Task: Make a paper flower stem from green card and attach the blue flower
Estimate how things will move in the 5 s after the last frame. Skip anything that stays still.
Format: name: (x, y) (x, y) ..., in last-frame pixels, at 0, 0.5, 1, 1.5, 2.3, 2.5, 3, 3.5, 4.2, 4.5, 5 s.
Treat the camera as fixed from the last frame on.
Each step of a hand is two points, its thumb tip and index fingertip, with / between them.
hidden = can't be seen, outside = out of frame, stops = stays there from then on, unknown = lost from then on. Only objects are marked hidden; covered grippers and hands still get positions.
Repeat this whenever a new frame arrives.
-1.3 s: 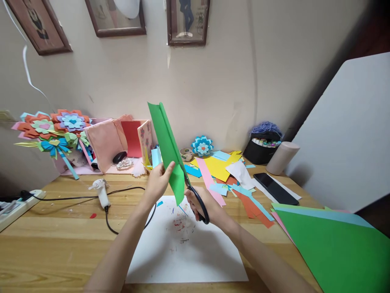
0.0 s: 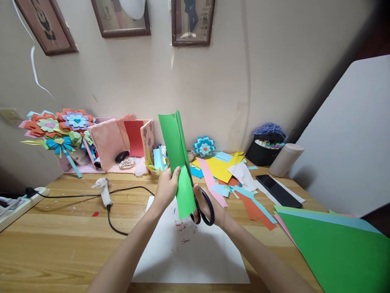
black-handled scissors: (201, 203) (197, 194) (195, 200) (194, 200) (198, 196) (197, 195) (196, 193) (197, 193) (201, 190) (202, 192) (212, 174)
rolled green card tube: (185, 153) (186, 156) (178, 167) (181, 167) (185, 166) (184, 166) (188, 171) (190, 172) (193, 172) (186, 170) (195, 173)
flat green card strip: (177, 165) (176, 163) (174, 177) (178, 183) (180, 189) (179, 189) (176, 189) (174, 185) (170, 180) (168, 174) (176, 177)
left hand: (181, 167)/(180, 178) (186, 168)/(182, 179) (172, 163)/(171, 172) (176, 165)/(175, 175) (183, 168)/(182, 176) (183, 168)/(182, 176) (187, 170)/(185, 175) unknown
right hand: (193, 186)/(194, 211) (193, 184)/(192, 201) (186, 193)/(193, 206) (185, 191)/(194, 202) (190, 190)/(194, 204) (188, 190)/(194, 203) (190, 187)/(192, 202) (193, 186)/(193, 200) (191, 186)/(198, 195) (201, 184)/(200, 201) (195, 177)/(203, 176)

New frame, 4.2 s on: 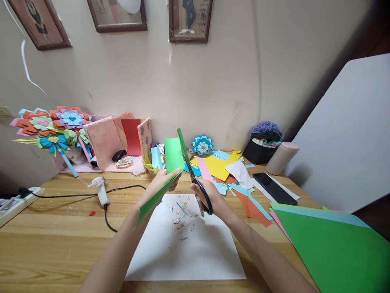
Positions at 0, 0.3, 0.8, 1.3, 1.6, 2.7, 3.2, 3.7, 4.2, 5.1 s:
black-handled scissors: (199, 189) (200, 190) (211, 171) (227, 174) (250, 179) (250, 189) (253, 191) (249, 190) (227, 199) (224, 199)
rolled green card tube: (191, 171) (184, 169) (193, 172) (216, 190) (237, 197) (234, 198) (234, 192) (227, 189) (200, 177) (206, 185)
flat green card strip: (168, 179) (165, 174) (171, 181) (142, 154) (192, 168) (204, 178) stops
left hand: (183, 168)/(177, 179) (179, 167)/(172, 176) (186, 167)/(179, 180) (169, 136)/(167, 146) (197, 158)/(194, 162) (197, 159)/(196, 155) (238, 208)/(233, 214) (227, 205)/(231, 209) (207, 198)/(207, 198) (209, 204)/(209, 202)
right hand: (188, 184)/(195, 194) (199, 182)/(197, 199) (193, 175)/(201, 175) (209, 180)/(216, 181) (232, 183)/(236, 184) (234, 189)/(240, 192) (237, 187)/(240, 190) (233, 187)/(232, 188) (222, 201)/(224, 200) (266, 184)/(276, 175)

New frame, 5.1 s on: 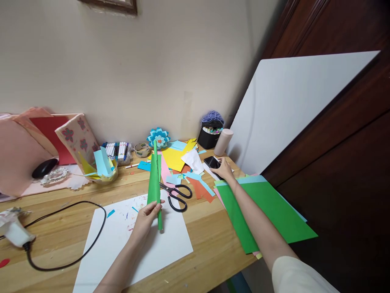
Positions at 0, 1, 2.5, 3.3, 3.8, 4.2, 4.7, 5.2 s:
black-handled scissors: (175, 195) (175, 195) (184, 185) (187, 187) (193, 189) (175, 204) (160, 211) (164, 206)
rolled green card tube: (158, 186) (159, 186) (149, 187) (172, 182) (182, 183) (155, 205) (148, 209) (148, 202)
left hand: (161, 205)/(163, 200) (161, 204)/(163, 200) (149, 200)/(154, 201) (158, 205)/(168, 212) (151, 201)/(157, 195) (144, 199)/(151, 198) (140, 199)/(145, 196) (152, 205)/(156, 208)
right hand: (211, 169)/(218, 160) (210, 168)/(218, 161) (181, 187)/(182, 187) (181, 185)/(182, 185) (183, 185)/(186, 183) (167, 202)/(168, 203) (154, 214)/(156, 217) (155, 207)/(159, 209)

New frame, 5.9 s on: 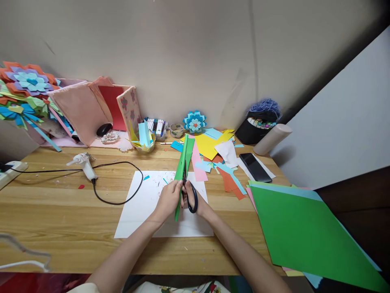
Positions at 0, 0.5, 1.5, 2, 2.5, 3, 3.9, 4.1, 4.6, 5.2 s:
black-handled scissors: (188, 189) (188, 188) (192, 188) (192, 185) (192, 183) (192, 184) (196, 180) (199, 181) (204, 179) (202, 179)
rolled green card tube: (182, 177) (183, 179) (185, 179) (187, 180) (187, 181) (188, 182) (192, 183) (193, 185) (199, 188) (198, 187)
left hand: (184, 181)/(184, 192) (185, 181)/(186, 196) (190, 184)/(185, 194) (190, 184)/(186, 194) (190, 185)/(186, 194) (192, 188)/(186, 196) (194, 190)/(191, 199) (195, 191)/(191, 201) (200, 195)/(195, 205) (200, 195)/(194, 203)
right hand: (187, 182)/(179, 201) (184, 182)/(181, 198) (189, 182)/(179, 194) (189, 177)/(180, 193) (187, 178)/(181, 192) (187, 177)/(186, 191) (192, 173)/(191, 187) (196, 170)/(193, 187) (202, 169)/(196, 183) (199, 171)/(198, 184)

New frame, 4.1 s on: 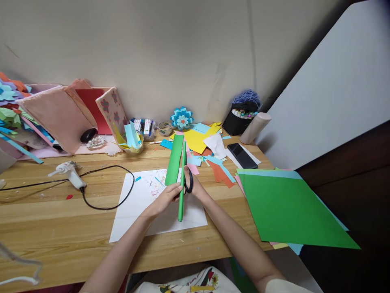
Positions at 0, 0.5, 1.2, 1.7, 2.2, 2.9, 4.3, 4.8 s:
black-handled scissors: (188, 176) (193, 174) (191, 174) (195, 175) (197, 173) (198, 171) (209, 166) (207, 167)
rolled green card tube: (182, 181) (188, 183) (187, 181) (189, 182) (191, 184) (192, 187) (197, 190) (197, 190)
left hand: (184, 186)/(181, 196) (190, 189)/(186, 200) (189, 189)/(185, 198) (191, 190)/(188, 198) (191, 192)/(187, 201) (193, 195)/(187, 204) (196, 198)/(190, 208) (196, 199)/(190, 208)
right hand: (184, 166)/(183, 182) (190, 164)/(186, 179) (187, 166)/(188, 179) (194, 164)/(188, 177) (194, 163)/(191, 176) (193, 163)/(194, 175) (206, 157)/(205, 171) (204, 158)/(203, 172)

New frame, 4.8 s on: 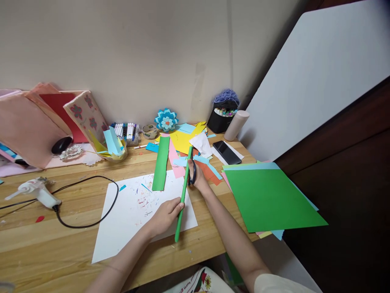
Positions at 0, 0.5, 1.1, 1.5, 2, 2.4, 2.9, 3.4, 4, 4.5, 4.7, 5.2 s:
black-handled scissors: (193, 168) (193, 168) (193, 167) (197, 165) (204, 165) (174, 185) (176, 178) (177, 178) (174, 183) (163, 205) stops
rolled green card tube: (184, 193) (178, 190) (179, 186) (178, 163) (155, 161) (122, 174) (143, 151) (146, 159) (168, 191) (147, 189) (144, 187) (140, 187)
left hand: (184, 203)/(178, 213) (179, 197)/(177, 209) (178, 193)/(178, 203) (167, 186)/(167, 191) (141, 176)/(141, 171) (154, 178)/(161, 177) (142, 177)/(150, 183) (152, 178)/(158, 174) (156, 171)/(161, 172) (137, 172)/(139, 176) (133, 172)/(136, 176) (129, 172)/(132, 174)

